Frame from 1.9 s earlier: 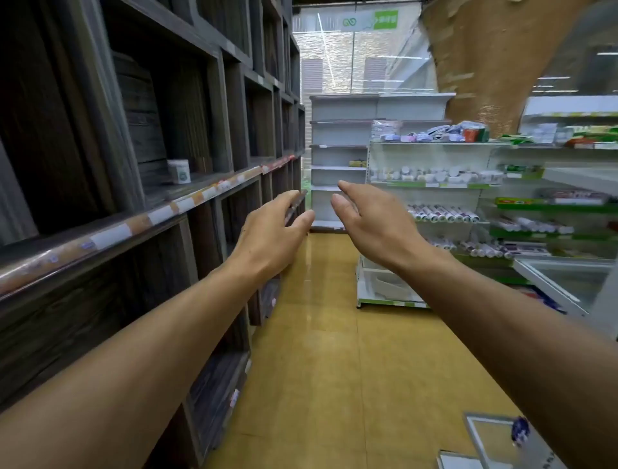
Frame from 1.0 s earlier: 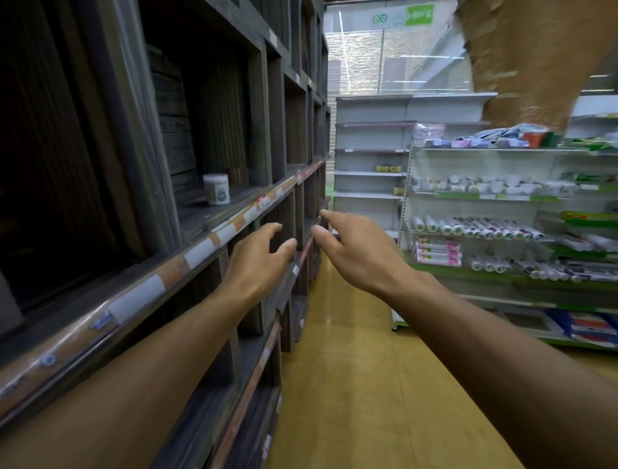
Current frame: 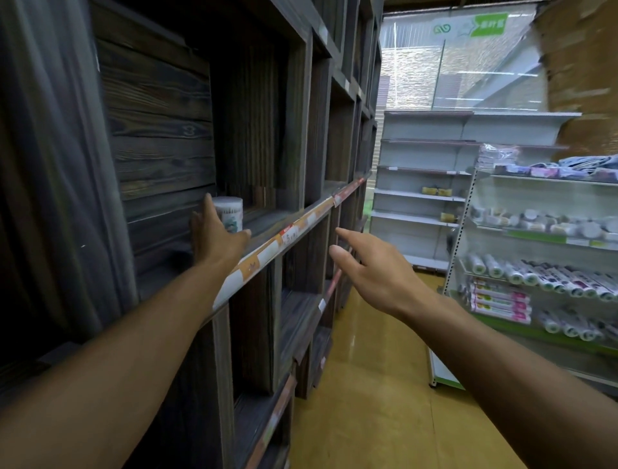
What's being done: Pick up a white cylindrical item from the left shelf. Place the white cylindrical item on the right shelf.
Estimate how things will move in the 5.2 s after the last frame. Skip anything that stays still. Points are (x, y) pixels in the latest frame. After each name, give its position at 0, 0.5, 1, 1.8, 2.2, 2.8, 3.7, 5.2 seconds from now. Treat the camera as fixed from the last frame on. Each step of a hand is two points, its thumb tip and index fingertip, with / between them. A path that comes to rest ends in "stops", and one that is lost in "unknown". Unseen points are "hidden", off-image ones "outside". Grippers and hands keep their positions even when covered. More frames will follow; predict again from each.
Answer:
white cylindrical cotton swab tub: (228, 214) (231, 210) (315, 192) (456, 211) (453, 209) (464, 213) (489, 208) (484, 217)
left hand: (248, 233)/(204, 195) (247, 218)/(218, 191) (324, 198)/(311, 175) (472, 212)/(448, 190) (464, 210)/(448, 192) (468, 215)/(460, 198) (493, 212)/(493, 202) (486, 220)/(485, 210)
right hand: (334, 244)/(337, 221) (309, 229)/(312, 214) (352, 213)/(359, 200) (467, 203)/(474, 190) (458, 203)/(468, 192) (466, 204)/(478, 196) (492, 202)/(498, 195) (486, 218)/(487, 211)

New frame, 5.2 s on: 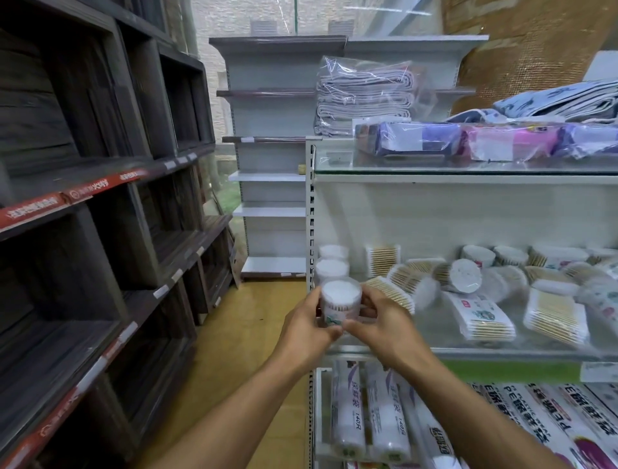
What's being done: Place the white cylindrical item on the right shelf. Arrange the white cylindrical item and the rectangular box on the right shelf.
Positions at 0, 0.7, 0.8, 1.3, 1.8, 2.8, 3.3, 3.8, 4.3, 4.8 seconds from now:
flat rectangular cotton swab pack: (390, 295) (390, 295) (390, 295) (390, 295) (390, 295) (390, 295) (390, 295) (382, 299) (408, 286) (442, 279)
left hand: (343, 329)/(338, 287) (324, 271)/(336, 255) (326, 273)/(331, 256) (310, 237)/(336, 247) (309, 222)/(332, 229) (324, 251)/(346, 264) (338, 247)/(328, 252) (339, 229)/(319, 216) (378, 267)/(373, 220) (403, 275)/(416, 231)
right hand: (341, 323)/(346, 288) (350, 262)/(347, 265) (351, 265)/(346, 262) (347, 248)/(343, 265) (353, 232)/(342, 235) (392, 293)/(370, 265) (402, 320)/(368, 279) (367, 331)/(368, 279) (397, 295)/(391, 261) (423, 282)/(420, 254)

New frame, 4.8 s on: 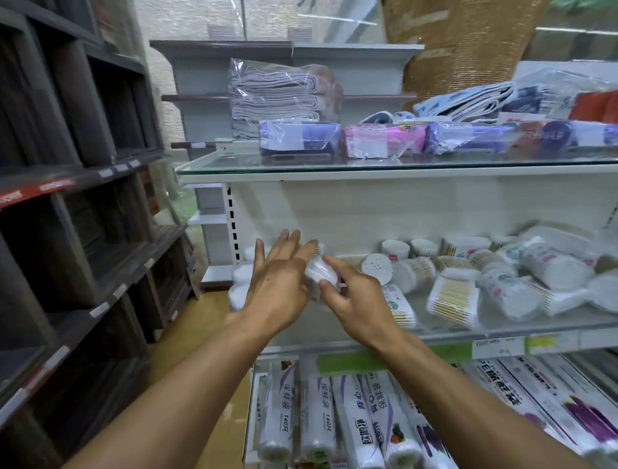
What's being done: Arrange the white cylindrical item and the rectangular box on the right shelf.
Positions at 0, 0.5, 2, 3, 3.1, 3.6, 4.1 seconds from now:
flat rectangular cotton swab pack: (322, 274) (347, 251) (452, 252) (477, 253) stops
white cotton swab tub with dotted end: (377, 269) hidden (376, 268) (378, 239) (371, 237) (370, 255) (377, 257)
white cylindrical cotton swab tub: (413, 274) (413, 274) (413, 274) (413, 274) (413, 274) (405, 271) (420, 243)
left hand: (306, 272)/(316, 229) (331, 257)/(337, 225) (385, 280)/(377, 242) (374, 222)/(368, 216) (377, 227)/(363, 216) (387, 263)/(368, 241) (393, 266)/(375, 240)
right hand: (321, 278)/(322, 251) (343, 263)/(351, 230) (450, 266)/(456, 255) (383, 247)/(387, 221) (402, 238)/(406, 216) (423, 278)/(396, 252) (413, 250)/(419, 223)

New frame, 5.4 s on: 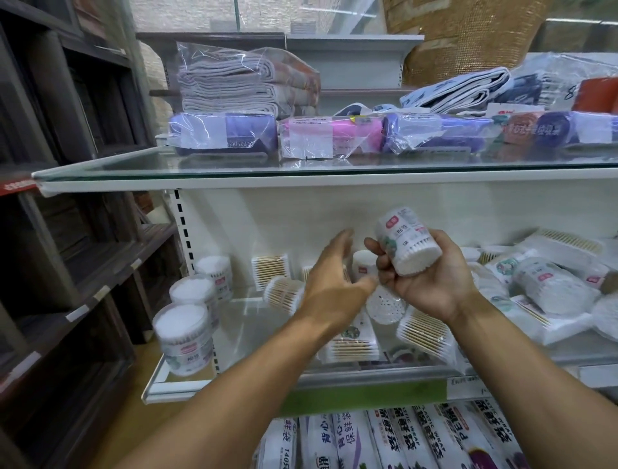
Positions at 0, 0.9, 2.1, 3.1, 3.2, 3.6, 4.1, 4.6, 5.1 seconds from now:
white cylindrical cotton swab tub: (408, 241) (300, 256) (237, 336) stops
white cylindrical cotton swab tub: (285, 294) (285, 294) (285, 294) (286, 298) (287, 295) (284, 293) (276, 263) (261, 247) (260, 262)
left hand: (378, 275)/(354, 225) (303, 291)/(293, 216) (180, 285)/(181, 262) (212, 274)/(217, 251) (221, 278)/(226, 251) (236, 285)/(240, 253) (257, 283)/(257, 229) (257, 268)/(246, 238) (193, 265)/(193, 238)
right hand: (413, 228)/(377, 231) (313, 226)/(299, 234) (236, 337)/(243, 286) (289, 293)/(301, 265) (284, 308)/(293, 273) (285, 307)/(294, 270) (303, 234)/(292, 249) (281, 229)/(289, 216) (251, 248)/(274, 225)

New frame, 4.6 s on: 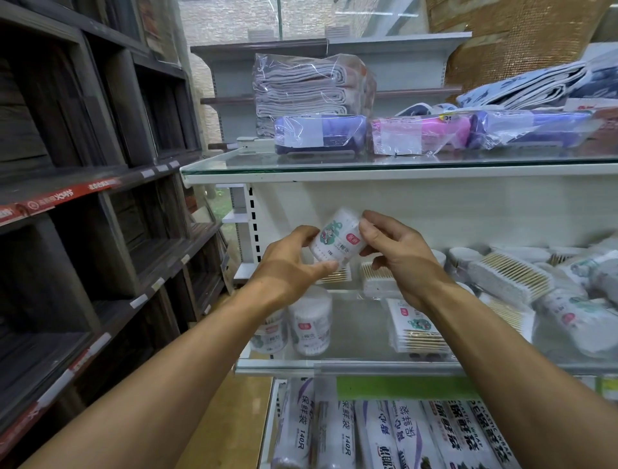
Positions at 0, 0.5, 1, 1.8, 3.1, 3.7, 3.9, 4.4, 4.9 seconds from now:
white cylindrical cotton swab tub: (337, 239) (332, 254) (315, 275) (306, 281) (310, 284) stops
white cylindrical cotton swab tub: (581, 320) (581, 320) (581, 320) (581, 320) (581, 320) (581, 320) (571, 315) (588, 275) (522, 265)
left hand: (337, 258)/(323, 230) (275, 254)/(271, 230) (267, 274)/(264, 259) (268, 277)/(270, 265) (492, 293)/(491, 262) (573, 318)/(581, 284) (564, 326)/(569, 287) (580, 300)/(567, 248) (525, 289)/(512, 235)
right hand: (361, 222)/(362, 211) (328, 240)/(343, 220) (308, 276)/(319, 256) (322, 273)/(323, 286) (499, 306)/(483, 280) (590, 326)/(601, 290) (564, 325)/(590, 293) (607, 289)/(617, 251) (542, 275)/(562, 221)

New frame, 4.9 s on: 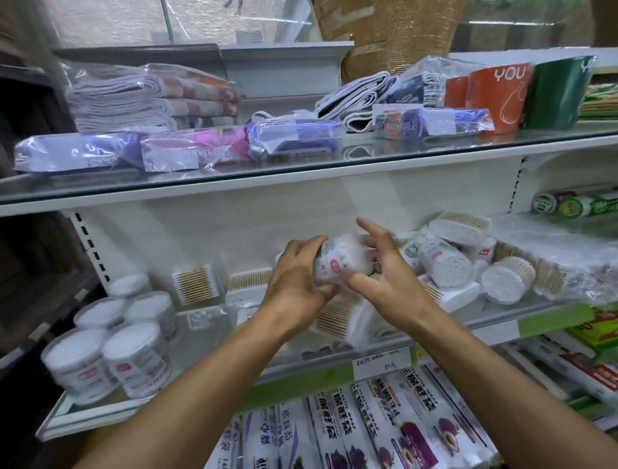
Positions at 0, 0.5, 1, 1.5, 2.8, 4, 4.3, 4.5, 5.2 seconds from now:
white cylindrical cotton swab tub: (342, 259) (300, 260) (240, 264) (194, 254) (152, 288) stops
flat rectangular cotton swab pack: (196, 284) (196, 284) (196, 284) (196, 284) hidden (211, 262) (234, 256) (285, 260) (334, 279)
left hand: (341, 282)/(328, 233) (293, 287)/(279, 234) (243, 294)/(220, 244) (109, 286)/(118, 253) (110, 300)/(131, 296) (164, 292)/(164, 297) (204, 283)/(208, 257) (237, 283)/(237, 250) (295, 308)/(295, 296)
right hand: (335, 270)/(355, 217) (302, 257)/(313, 230) (241, 241)/(241, 228) (179, 238)/(205, 211) (159, 269)/(163, 279) (210, 261)/(212, 247) (235, 249)/(239, 234) (288, 245)/(292, 231) (337, 266)/(344, 257)

